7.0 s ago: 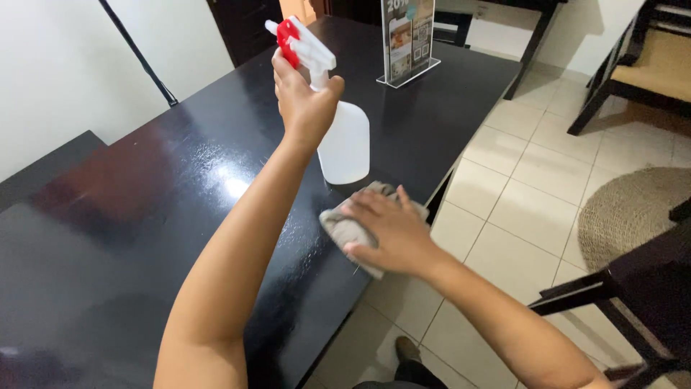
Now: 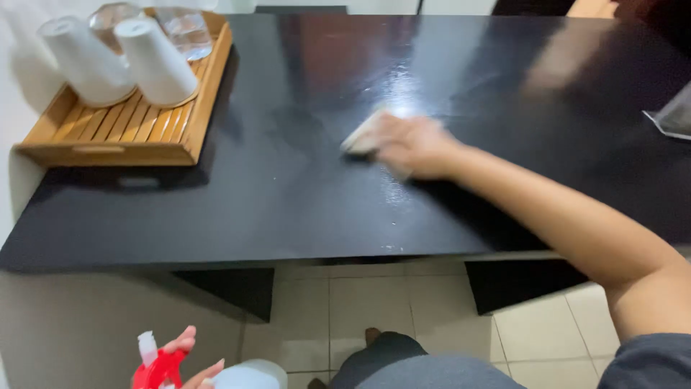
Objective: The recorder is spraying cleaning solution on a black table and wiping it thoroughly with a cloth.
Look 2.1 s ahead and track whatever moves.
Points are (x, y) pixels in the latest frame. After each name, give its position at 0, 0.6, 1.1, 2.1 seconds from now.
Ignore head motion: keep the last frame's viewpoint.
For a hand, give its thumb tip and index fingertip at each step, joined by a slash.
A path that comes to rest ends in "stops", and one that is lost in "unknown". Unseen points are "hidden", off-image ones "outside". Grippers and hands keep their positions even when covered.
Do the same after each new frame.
grey-beige cloth: (380, 138) (297, 227) (233, 217) (243, 225)
white spray bottle with red trigger: (211, 378) outside outside outside
left hand: (177, 378)/(182, 354) (226, 388)/(192, 369) outside (183, 388)/(139, 368)
right hand: (381, 158)/(361, 140) (310, 240)/(277, 230) (249, 237)/(210, 222) (259, 257)/(215, 250)

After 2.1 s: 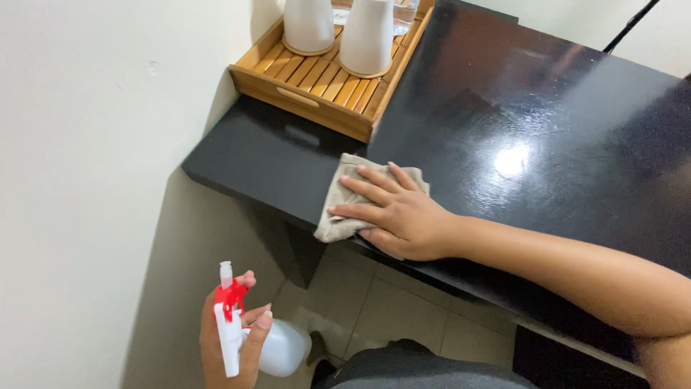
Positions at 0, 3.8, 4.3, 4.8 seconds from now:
grey-beige cloth: (365, 198) (562, 68) (540, 106) (475, 114)
white spray bottle with red trigger: (261, 340) hidden (260, 252) (279, 251)
right hand: (366, 232)/(333, 209) (538, 75)/(539, 73) (540, 133)/(520, 111) (464, 144)/(454, 123)

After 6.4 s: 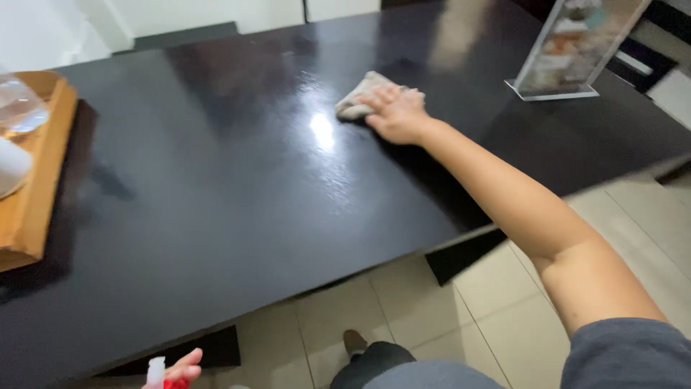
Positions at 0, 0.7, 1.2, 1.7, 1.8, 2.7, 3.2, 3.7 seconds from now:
grey-beige cloth: (374, 97) (474, 132) (434, 164) stops
white spray bottle with red trigger: (164, 379) (208, 345) (219, 336) (229, 327) (225, 340) outside outside outside
acrylic sign holder with flyer: (572, 48) (572, 48) (572, 48) (545, 23) (550, 21) (239, 70) (99, 117) (72, 110)
left hand: (146, 367)/(186, 360) (220, 334)/(227, 333) unknown
right hand: (369, 120)/(360, 99) (455, 148)/(458, 131) (467, 143)/(461, 119) (569, 34)/(575, 26) (561, 35)/(559, 37) (304, 49)/(310, 60) (190, 107)/(186, 109) (154, 105)/(154, 110)

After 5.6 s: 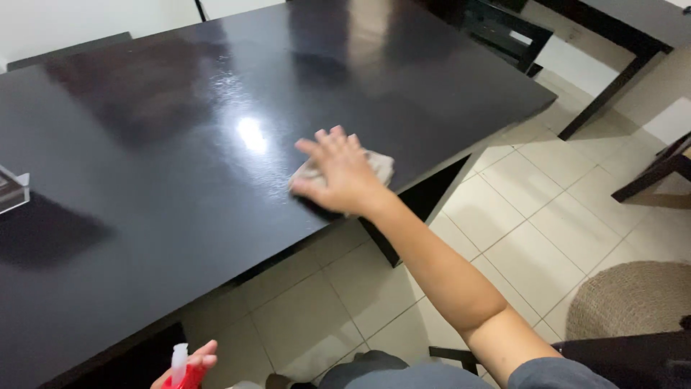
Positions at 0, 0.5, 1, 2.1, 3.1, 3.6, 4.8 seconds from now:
grey-beige cloth: (345, 175) (466, 106) (365, 132) (386, 110) (248, 113) (171, 327) outside
white spray bottle with red trigger: (184, 374) hidden hidden outside outside outside outside
right hand: (301, 177)/(311, 141) (435, 103)/(446, 93) (329, 150)/(332, 117) (373, 126)/(365, 108) (230, 119)/(225, 115) (220, 350)/(139, 368) outside

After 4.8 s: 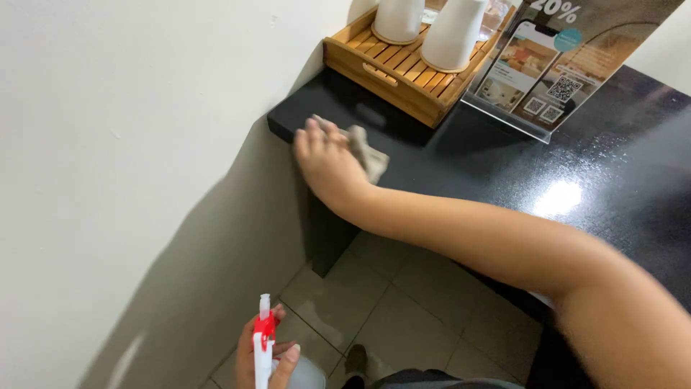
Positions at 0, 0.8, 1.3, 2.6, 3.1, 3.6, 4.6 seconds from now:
grey-beige cloth: (354, 151) (299, 123) (343, 158) (398, 209) (615, 332) outside outside
white spray bottle with red trigger: (281, 365) (271, 375) (281, 369) outside outside (418, 323) (447, 321)
left hand: (293, 345)/(269, 313) (283, 354)/(258, 324) (292, 342)/(269, 306) outside/(329, 342) outside/(423, 341) (431, 349)/(434, 314) (467, 321)/(469, 278)
right hand: (313, 160)/(306, 129) (276, 128)/(287, 101) (347, 193)/(317, 147) (421, 227)/(393, 196) (643, 355)/(621, 326) outside outside

